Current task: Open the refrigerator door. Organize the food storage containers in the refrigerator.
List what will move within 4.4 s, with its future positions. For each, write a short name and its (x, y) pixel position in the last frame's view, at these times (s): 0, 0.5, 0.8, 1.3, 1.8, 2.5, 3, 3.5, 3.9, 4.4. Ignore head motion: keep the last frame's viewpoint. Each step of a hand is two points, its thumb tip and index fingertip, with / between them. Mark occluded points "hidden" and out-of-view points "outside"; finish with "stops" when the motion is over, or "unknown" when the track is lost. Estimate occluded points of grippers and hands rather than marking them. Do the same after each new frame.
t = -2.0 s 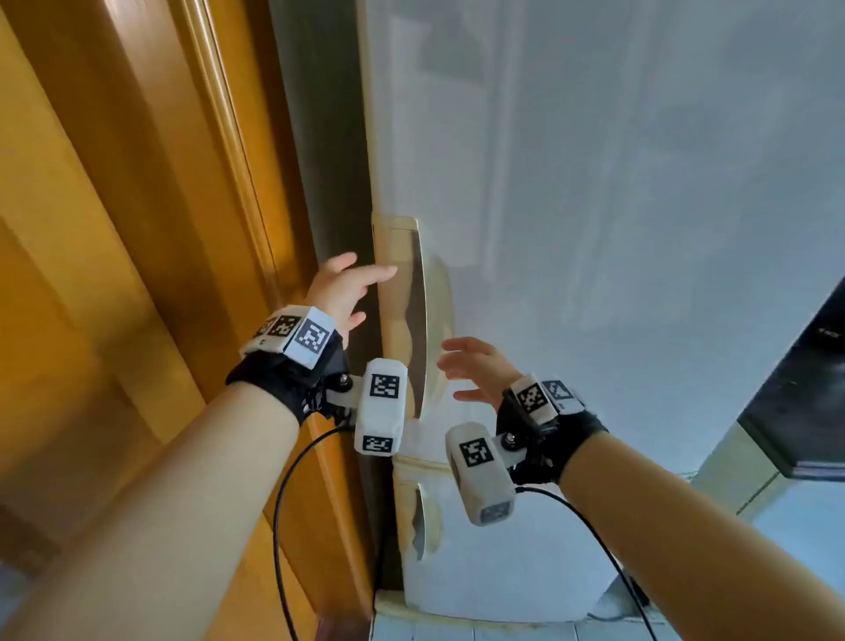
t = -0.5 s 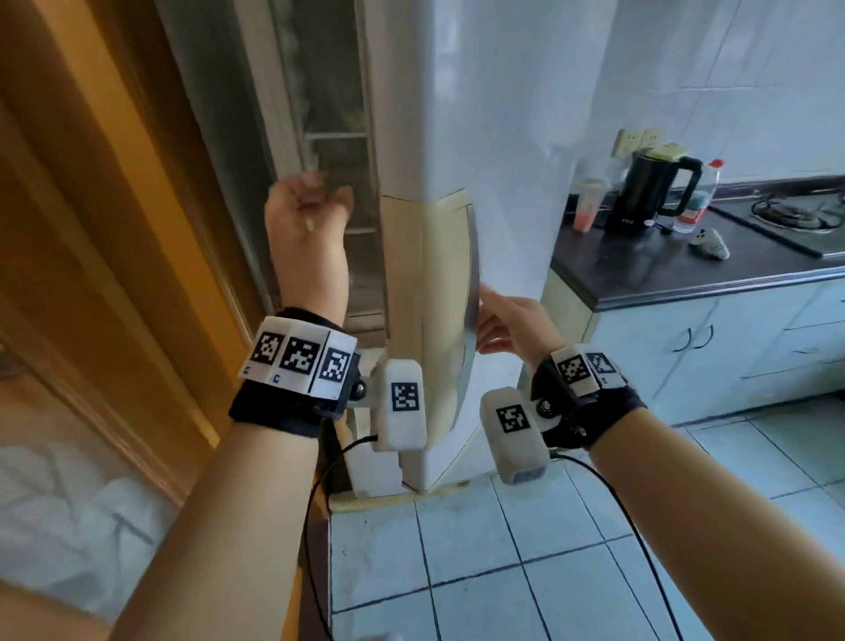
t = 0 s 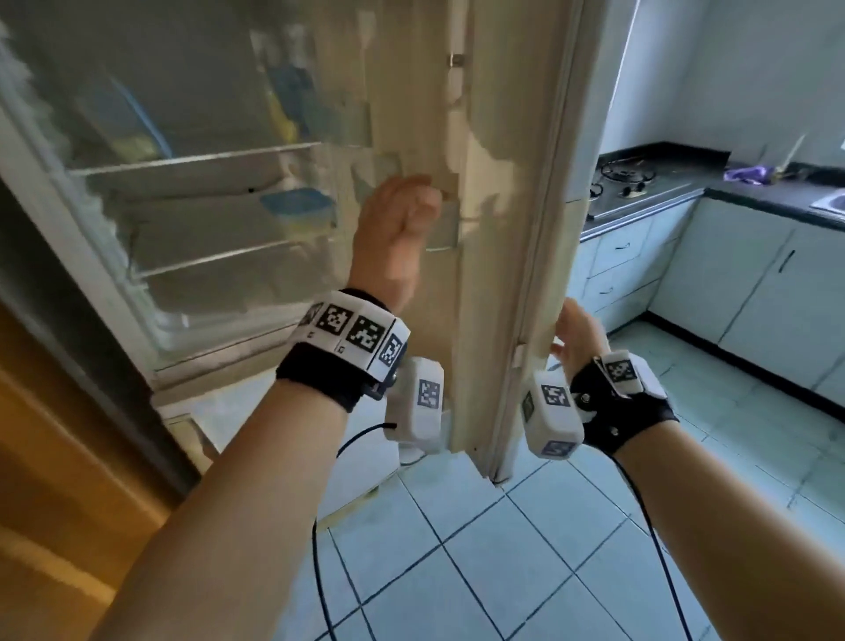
white refrigerator door: (495, 198) (510, 184) (495, 176) stops
clear container with blue lid: (288, 100) (288, 100) (288, 100) (288, 100) (288, 100) (288, 100) (288, 100) (288, 100) (281, 97) (239, 114)
left hand: (435, 197)/(456, 194) (517, 213)/(513, 173) (317, 196)/(327, 183) (84, 109)/(77, 89) (119, 94)/(103, 77) (119, 115)/(87, 100) (112, 136)/(98, 135) (199, 84)/(185, 56) (256, 92)/(259, 80) (219, 99)/(227, 120)
right hand: (548, 303)/(544, 308) (556, 307)/(555, 307) (377, 287)/(374, 291) (186, 152)/(180, 147) (159, 140)/(165, 130) (165, 120)/(151, 111) (145, 125)/(139, 118) (251, 100)/(258, 70) (276, 100)/(296, 83) (231, 116)/(231, 109)

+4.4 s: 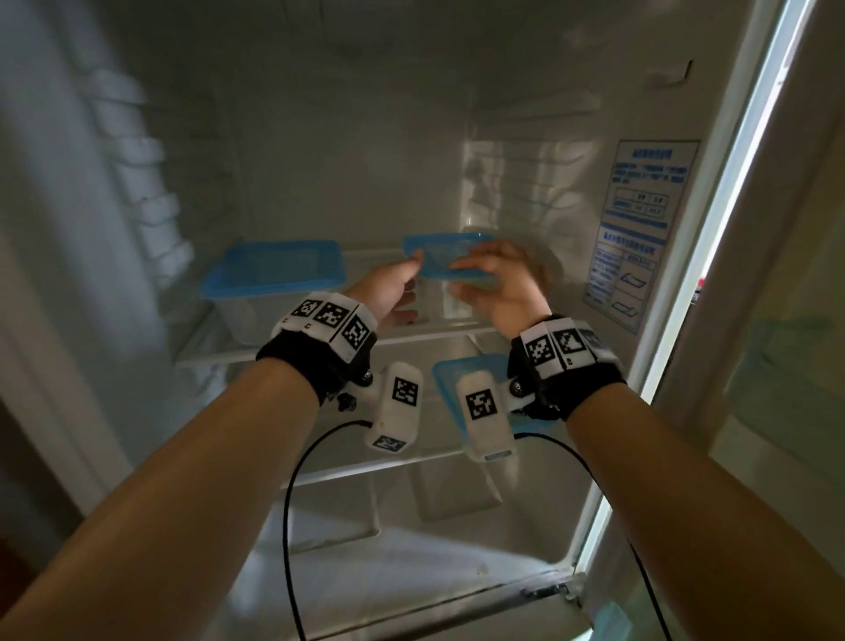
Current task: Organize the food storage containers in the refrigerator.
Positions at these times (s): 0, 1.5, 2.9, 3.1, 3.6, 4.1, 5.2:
clear container with blue lid: (272, 288) (272, 288) (272, 288) (272, 288) (263, 287) (287, 462) (305, 388)
clear container with blue lid: (449, 271) (361, 460) (292, 449) stops
left hand: (427, 252)/(423, 272) (323, 488)/(322, 487) (215, 286)/(211, 255) (221, 270)/(202, 255) (202, 283)/(195, 268) (204, 444)/(188, 455) (263, 423)/(250, 395)
right hand: (443, 284)/(440, 267) (421, 439)/(426, 447) (355, 271)/(341, 274) (341, 249)/(348, 260) (333, 254)/(329, 261) (381, 394)/(361, 407) (347, 368)/(343, 370)

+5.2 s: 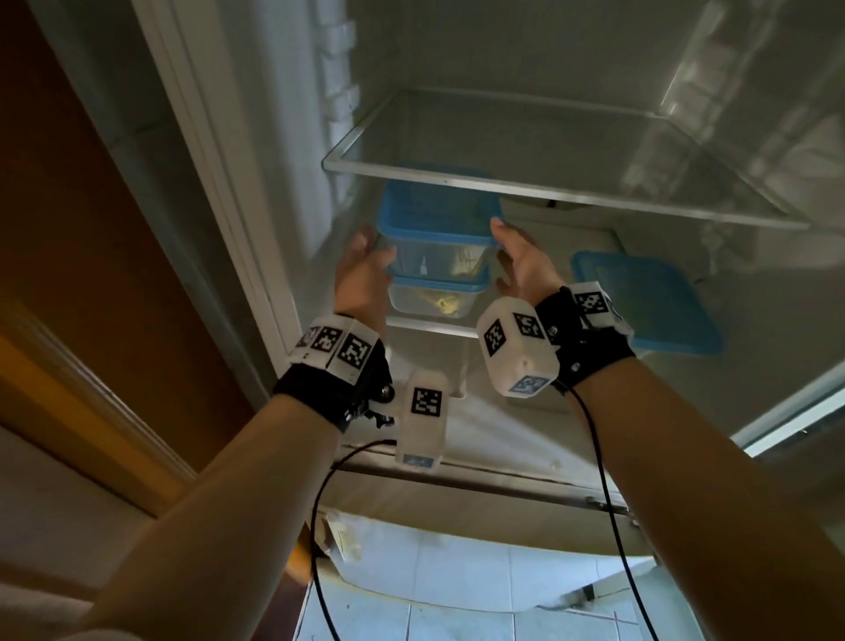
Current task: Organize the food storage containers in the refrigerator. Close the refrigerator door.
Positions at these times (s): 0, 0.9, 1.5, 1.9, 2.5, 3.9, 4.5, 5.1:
white refrigerator door: (812, 482) (812, 482) (812, 482) (812, 482) (812, 482) (812, 482) (812, 482) outside
clear container with blue lid: (438, 231) (405, 228) stops
shallow container with blue lid: (650, 308) (650, 308) (656, 322) (646, 301) (638, 294) (631, 305) stops
left hand: (392, 254)/(384, 224) (386, 309)/(384, 303) (584, 308)/(612, 305) (583, 318)/(605, 284) (586, 307)/(609, 294) (495, 458)/(523, 451) unknown
right hand: (490, 220)/(482, 224) (452, 220)/(441, 230) (658, 375)/(655, 327) (646, 373)/(641, 303) (630, 360)/(625, 300) (559, 506)/(540, 459) unknown

